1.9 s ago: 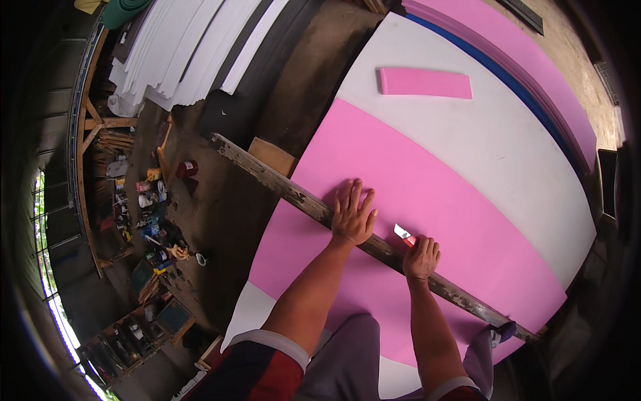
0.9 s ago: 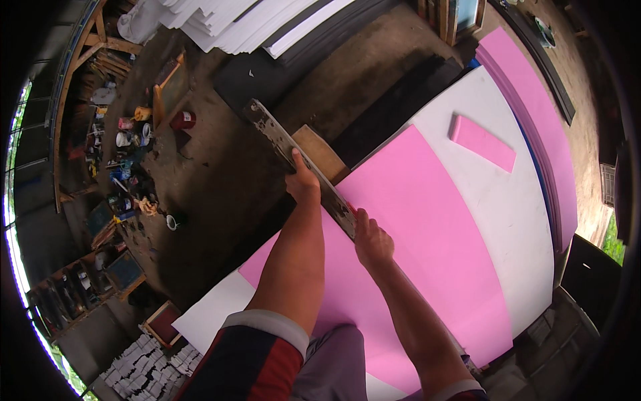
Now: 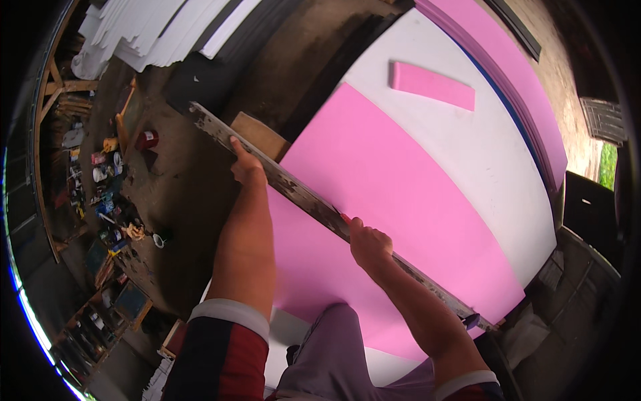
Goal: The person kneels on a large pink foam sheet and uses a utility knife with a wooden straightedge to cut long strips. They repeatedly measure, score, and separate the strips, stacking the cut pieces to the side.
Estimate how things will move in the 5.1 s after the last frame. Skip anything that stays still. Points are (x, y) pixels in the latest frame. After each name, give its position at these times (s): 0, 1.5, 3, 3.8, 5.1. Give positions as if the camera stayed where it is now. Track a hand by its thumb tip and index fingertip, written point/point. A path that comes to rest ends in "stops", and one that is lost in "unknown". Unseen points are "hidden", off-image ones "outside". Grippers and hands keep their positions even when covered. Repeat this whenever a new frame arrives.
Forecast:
long wooden straightedge: (356, 236) (426, 286) (429, 297) (444, 301) (318, 295)
red utility knife: (347, 219) (448, 295) (480, 323) (498, 324) (448, 276)
left hand: (232, 136)/(246, 162) (397, 230)/(387, 213) (372, 217)/(359, 198) (369, 215)/(360, 197) (419, 266)/(422, 226)
right hand: (357, 235)/(361, 232) (454, 305)/(453, 301) (482, 329)/(482, 324) (497, 329)/(498, 330) (446, 286)/(448, 282)

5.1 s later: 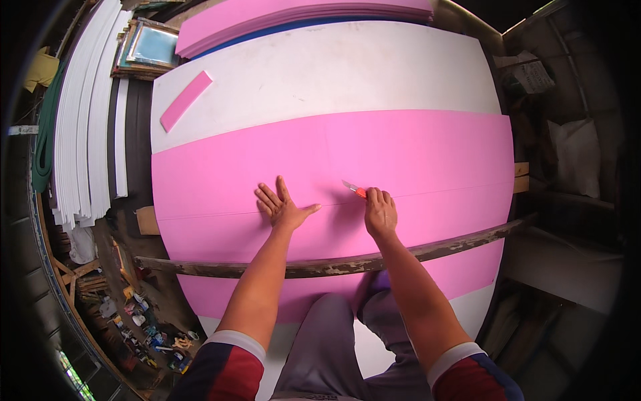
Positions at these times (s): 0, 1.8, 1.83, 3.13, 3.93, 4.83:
red utility knife: (360, 191) (170, 219) (169, 220) (171, 221) (196, 213) (243, 203)
large pink foam sheet: (335, 256) (335, 256) (335, 256) (246, 252) (255, 253) (263, 240)
left hand: (317, 208)/(275, 177) (168, 218)/(175, 217) (167, 219)/(175, 217) (157, 224)/(165, 224) (164, 221)/(168, 217) (177, 213)/(178, 216)
right hand: (369, 201)/(369, 195) (178, 221)/(175, 214) (177, 222)/(174, 215) (181, 225)/(173, 214) (208, 217)/(200, 207) (254, 208)/(251, 199)

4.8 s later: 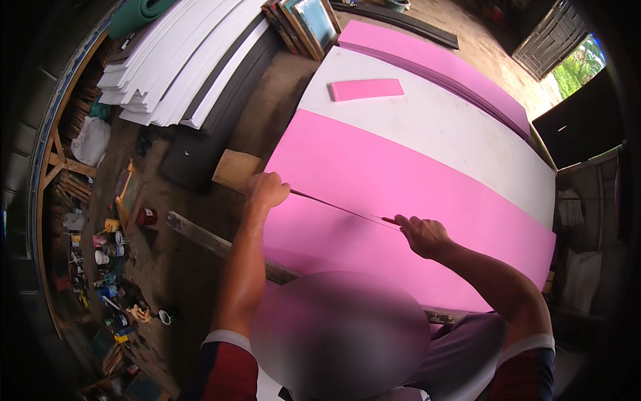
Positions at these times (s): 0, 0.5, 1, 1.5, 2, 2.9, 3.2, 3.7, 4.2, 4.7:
red utility knife: (391, 221) (352, 213) (418, 237) (396, 229) (393, 230) (471, 259) (457, 250) (448, 255) (486, 265) (486, 265)
large pink foam sheet: (346, 266) (354, 267) (365, 273) (385, 286) (384, 286) (408, 292) (417, 297) (423, 300) (432, 301) (436, 304)
left hand: (286, 188)/(280, 192) (318, 203)/(311, 210) (316, 203)/(310, 208) (356, 218)/(346, 224) (356, 219)/(347, 223) (354, 219)/(343, 224) (405, 235)/(388, 240) (407, 244)/(392, 250) (406, 241)/(389, 247) (451, 257)/(438, 263)
right hand: (404, 231)/(401, 221) (373, 222)/(363, 210) (432, 246)/(428, 239) (416, 238)/(408, 228) (412, 240)/(404, 229) (483, 266)/(479, 259) (471, 260)/(466, 250) (462, 263)/(454, 252) (496, 271)/(492, 266) (495, 272)/(492, 266)

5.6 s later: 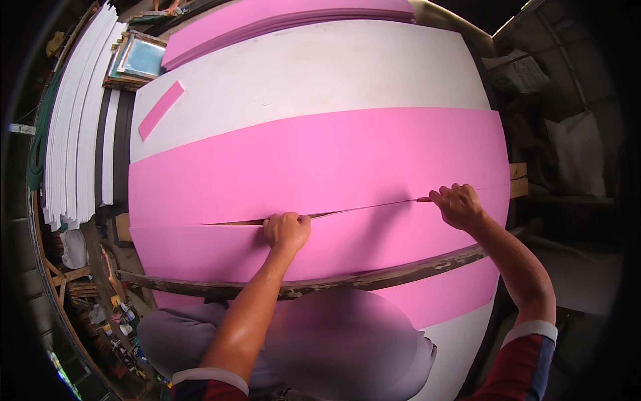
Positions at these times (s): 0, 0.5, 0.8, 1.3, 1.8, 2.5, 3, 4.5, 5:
red utility knife: (425, 199) (377, 211) (371, 211) (434, 198) (426, 192) (423, 189) (415, 194) (458, 196) (444, 197)
large pink foam sheet: (320, 273) (324, 274) (324, 275) (324, 273) (332, 273) (345, 267) (348, 267) (360, 266) (360, 266)
left hand: (307, 216)/(301, 224) (336, 214)/(325, 222) (336, 214)/(326, 220) (336, 215)/(326, 222) (369, 224)/(348, 221) (368, 216)/(347, 202) (384, 216)/(360, 216) (420, 216)/(401, 207) (419, 217)/(403, 209)
right hand: (443, 199)/(439, 199) (399, 213)/(391, 206) (390, 213)/(384, 207) (450, 201)/(446, 199) (436, 197)/(437, 195) (441, 192)/(439, 190) (435, 199)/(428, 192) (473, 195)/(466, 191) (461, 198)/(454, 194)

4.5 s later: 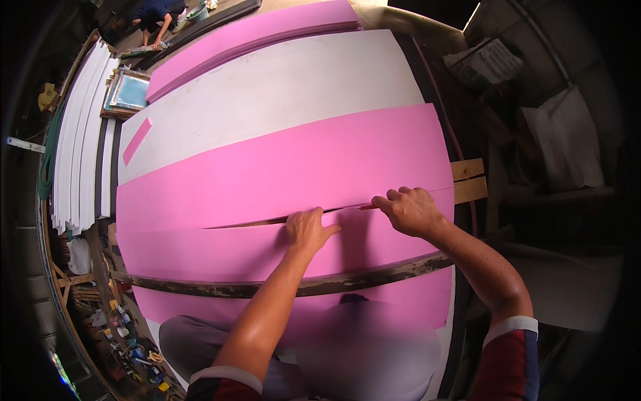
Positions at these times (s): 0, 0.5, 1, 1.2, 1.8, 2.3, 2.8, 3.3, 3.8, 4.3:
red utility knife: (369, 207) (356, 208) (436, 191) (434, 186) (417, 196) (457, 183) (431, 195) (453, 188) (464, 187) (280, 259)
long pink foam strip: (275, 176) (275, 176) (275, 176) (275, 176) (275, 176) (275, 176) (275, 176) (275, 176) (275, 176) (252, 176)
left hand: (338, 229)/(317, 220) (336, 230)/(317, 222) (339, 230)/(318, 218) (367, 222)/(346, 212) (381, 222)/(366, 212) (383, 221)/(365, 211) (391, 221)/(376, 211) (390, 223)/(377, 211) (372, 230)/(368, 204) (224, 223)/(218, 211)
right hand: (388, 204)/(381, 200) (377, 209)/(370, 205) (452, 192)/(446, 188) (451, 190)/(442, 183) (431, 196)/(425, 193) (470, 187)/(462, 183) (450, 198)/(438, 192) (463, 194)/(454, 189) (471, 195)/(471, 191) (303, 267)/(299, 250)

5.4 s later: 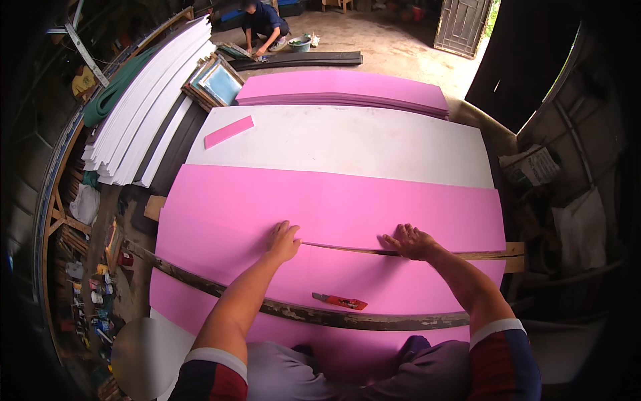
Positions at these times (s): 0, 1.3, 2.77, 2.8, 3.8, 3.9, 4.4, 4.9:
long pink foam strip: (325, 209) (487, 31) (330, 46) (332, 50) (327, 80) (328, 81) stops
left hand: (300, 241)/(297, 227) (429, 154)/(437, 120) (330, 142)/(299, 134) (331, 143)/(300, 134) (326, 145)/(295, 138) stops
right hand: (397, 245)/(385, 232) (544, 178)/(530, 133) (346, 57)/(332, 54) (350, 64)/(336, 62) (350, 101)/(336, 98) (351, 100)/(337, 98) stops

